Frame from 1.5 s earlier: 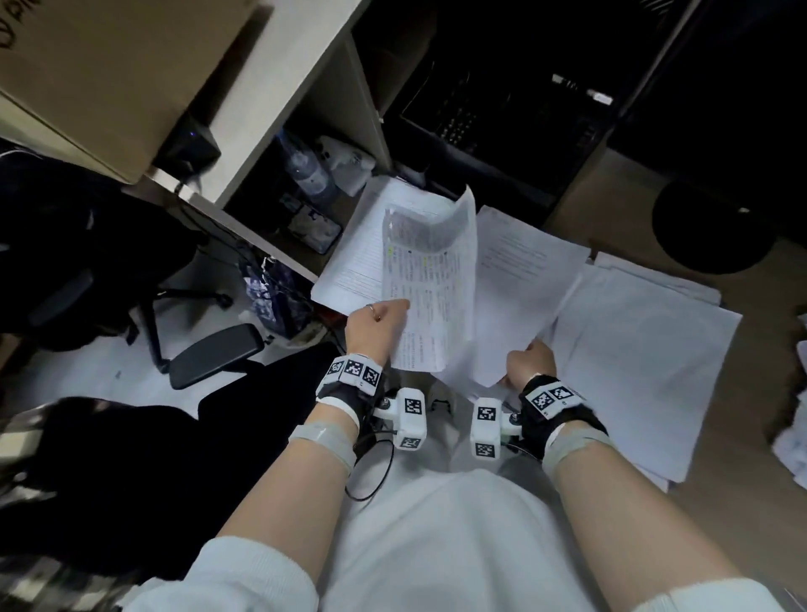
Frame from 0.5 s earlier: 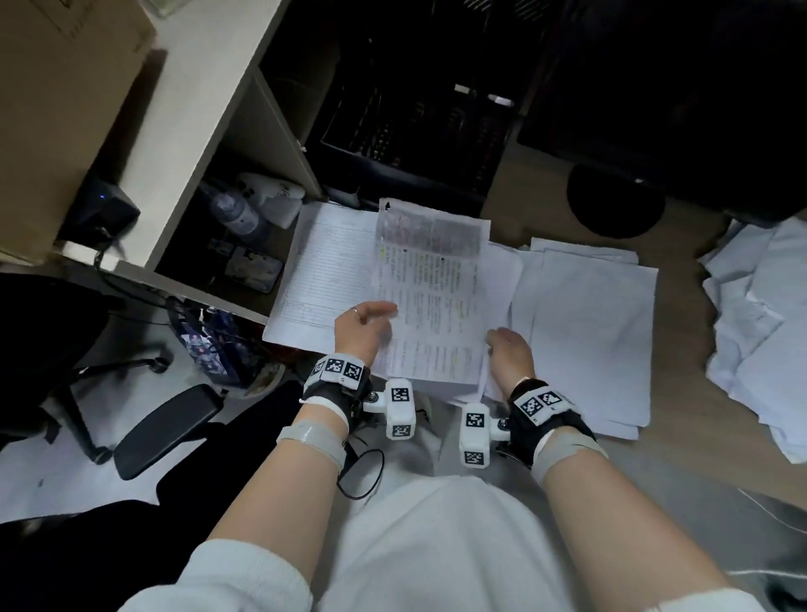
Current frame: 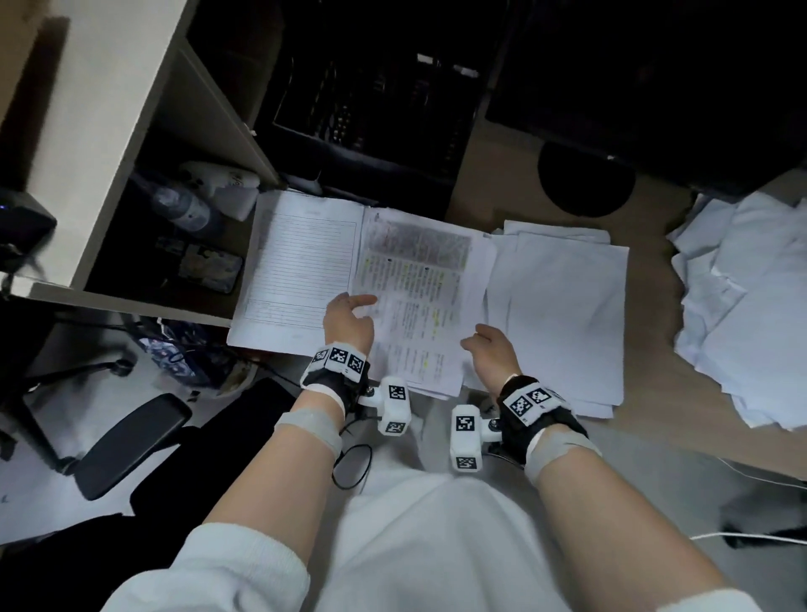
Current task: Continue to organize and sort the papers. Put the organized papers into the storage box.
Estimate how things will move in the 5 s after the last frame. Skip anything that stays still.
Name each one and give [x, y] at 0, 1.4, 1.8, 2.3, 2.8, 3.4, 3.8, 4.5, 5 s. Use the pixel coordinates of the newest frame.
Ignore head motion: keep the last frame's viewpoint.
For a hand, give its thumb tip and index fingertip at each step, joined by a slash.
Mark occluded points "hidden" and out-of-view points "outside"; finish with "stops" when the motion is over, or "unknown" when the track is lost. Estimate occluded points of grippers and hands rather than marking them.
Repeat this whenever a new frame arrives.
bunch of loose white papers: [746, 303] outside outside outside outside outside outside outside outside
left hand: [357, 322]/[375, 299] [737, 324]/[701, 310] [747, 333]/[698, 322] [761, 328]/[758, 338] [777, 353]/[758, 351] [800, 317]/[757, 321] [806, 267]/[800, 283] [725, 315]/[716, 317] [695, 306]/[681, 315]
right hand: [466, 340]/[479, 326] outside outside outside outside outside outside outside outside

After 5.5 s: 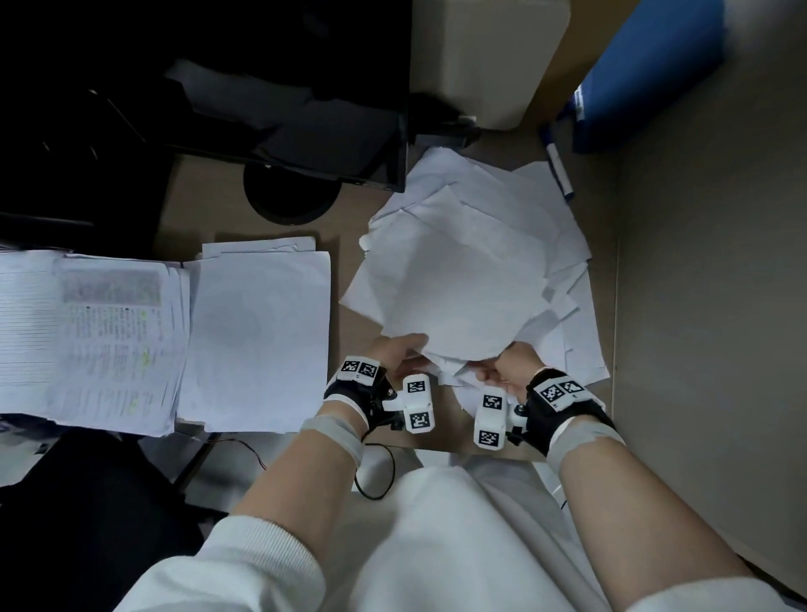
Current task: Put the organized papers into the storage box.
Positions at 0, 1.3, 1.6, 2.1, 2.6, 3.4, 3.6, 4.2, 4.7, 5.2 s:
bunch of loose white papers: [464, 278] [453, 259] [456, 263] [489, 294] [473, 286] [439, 257] [455, 249] [457, 261] [465, 289] [480, 272]
left hand: [426, 343]/[425, 353] [401, 293]/[392, 296] [414, 287]/[388, 281] [423, 304]/[379, 290] [428, 320]/[393, 311] [405, 272]/[384, 269] [421, 263]/[408, 259] [412, 278]/[384, 275] [447, 312]/[428, 304] [427, 266]/[411, 256]
right hand: [479, 357]/[472, 360] [477, 262]/[505, 233] [478, 279]/[496, 282] [525, 331]/[544, 325] [506, 325]/[523, 316] [468, 261]/[485, 238] [482, 250]/[506, 233] [506, 259]/[506, 274] [467, 329]/[484, 337] [483, 302]/[514, 303]

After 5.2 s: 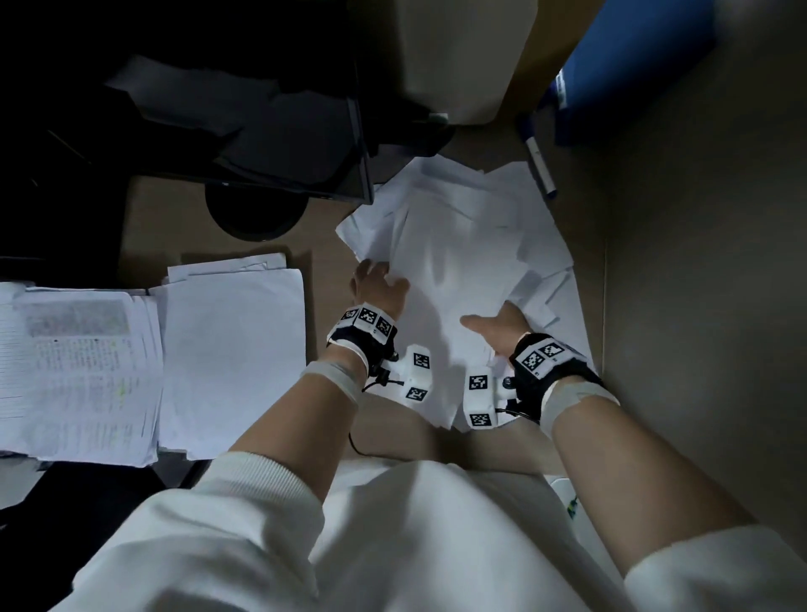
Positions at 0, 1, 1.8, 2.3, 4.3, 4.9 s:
bunch of loose white papers: [460, 284] [488, 256] [480, 305] [464, 314] [413, 364] [450, 349]
left hand: [404, 281]/[387, 269] [426, 284]/[408, 257] [421, 311]/[387, 294] [385, 314]/[375, 312] [372, 463]/[340, 455] [413, 446]/[395, 442]
right hand: [464, 317]/[497, 314] [505, 269]/[519, 288] [515, 313]/[520, 300] [510, 320]/[506, 302] [432, 359]/[460, 335] [510, 340]/[502, 328]

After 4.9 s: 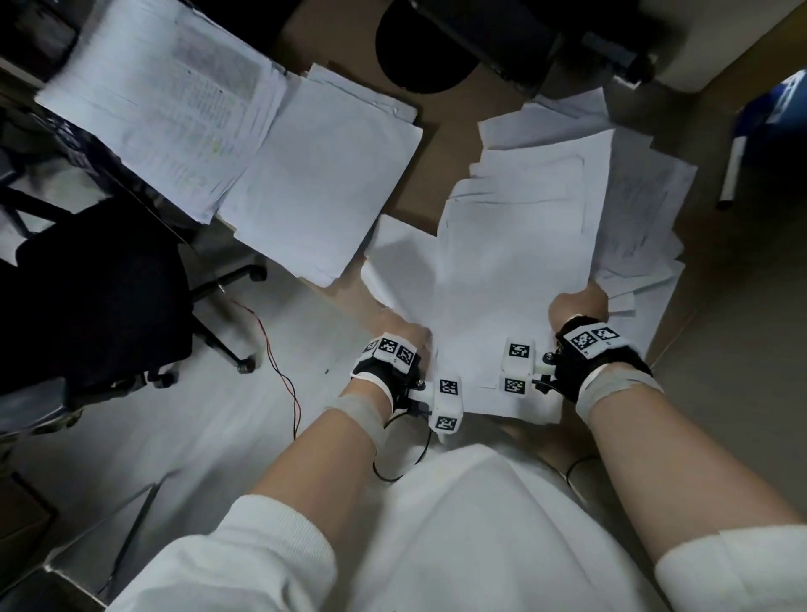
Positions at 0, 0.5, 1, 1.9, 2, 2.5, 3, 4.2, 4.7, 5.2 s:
bunch of loose white papers: [511, 278] [574, 286] [603, 259] [502, 256] [495, 254] [505, 242] [556, 255] [595, 235] [580, 289] [582, 271]
left hand: [425, 338]/[409, 329] [430, 282]/[418, 281] [423, 228]/[419, 224] [483, 228]/[456, 235] [483, 229]/[462, 232] [485, 226]/[472, 226] [502, 229]/[486, 228] [534, 165]/[500, 129] [487, 234]/[489, 239] [474, 224]/[475, 233]

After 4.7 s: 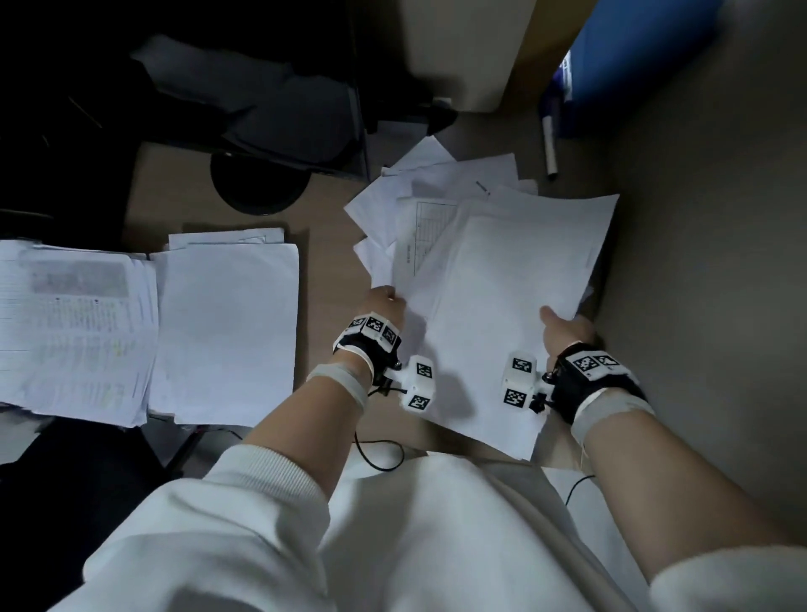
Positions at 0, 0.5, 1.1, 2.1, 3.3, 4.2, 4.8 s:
bunch of loose white papers: [498, 309] [491, 296] [474, 300] [450, 287] [461, 299] [448, 326] [507, 304]
left hand: [398, 302]/[403, 303] [381, 302]/[386, 310] [373, 273]/[382, 263] [427, 296]/[399, 305] [419, 288]/[409, 297] [429, 324]/[397, 327] [464, 309]/[451, 314]
right hand: [547, 309]/[559, 319] [530, 325]/[537, 327] [535, 316]/[524, 303] [482, 283]/[498, 258] [520, 290]/[540, 282] [477, 325]/[505, 339] [535, 324]/[558, 320]

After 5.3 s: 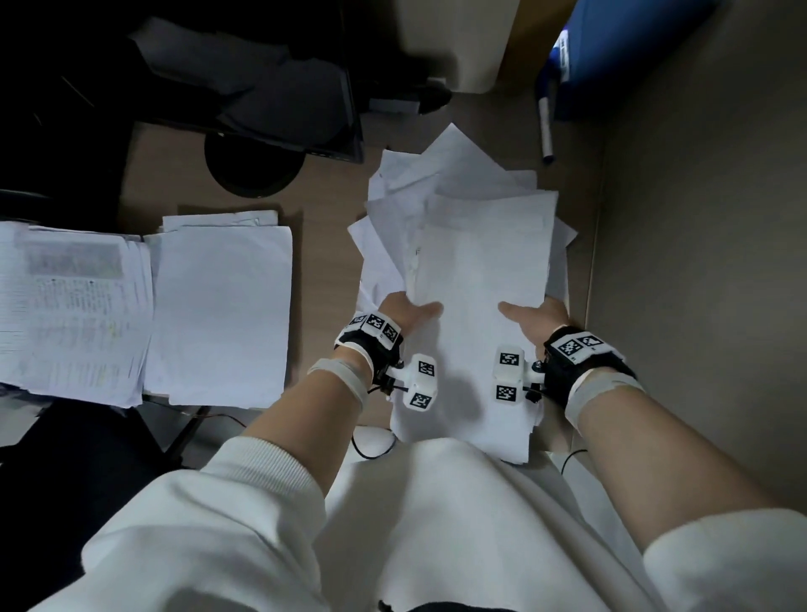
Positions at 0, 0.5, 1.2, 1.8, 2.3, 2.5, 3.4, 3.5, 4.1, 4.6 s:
bunch of loose white papers: [477, 313] [470, 301] [492, 263] [489, 249] [493, 248] [482, 271] [494, 294] [497, 292] [488, 291] [478, 280]
left hand: [438, 305]/[420, 311] [417, 279]/[403, 291] [454, 263]/[442, 268] [464, 235]/[453, 241] [466, 239]/[442, 253] [457, 257]/[434, 250] [473, 259]/[453, 272] [468, 258]/[451, 268] [469, 269]/[447, 261] [435, 268]/[430, 268]
right hand: [500, 303]/[513, 302] [501, 278]/[522, 286] [522, 274]/[533, 285] [520, 256]/[517, 253] [530, 238]/[530, 257] [519, 270]/[520, 275] [518, 311]/[551, 327] [513, 316]/[537, 322] [521, 298]/[533, 319] [503, 293]/[543, 301]

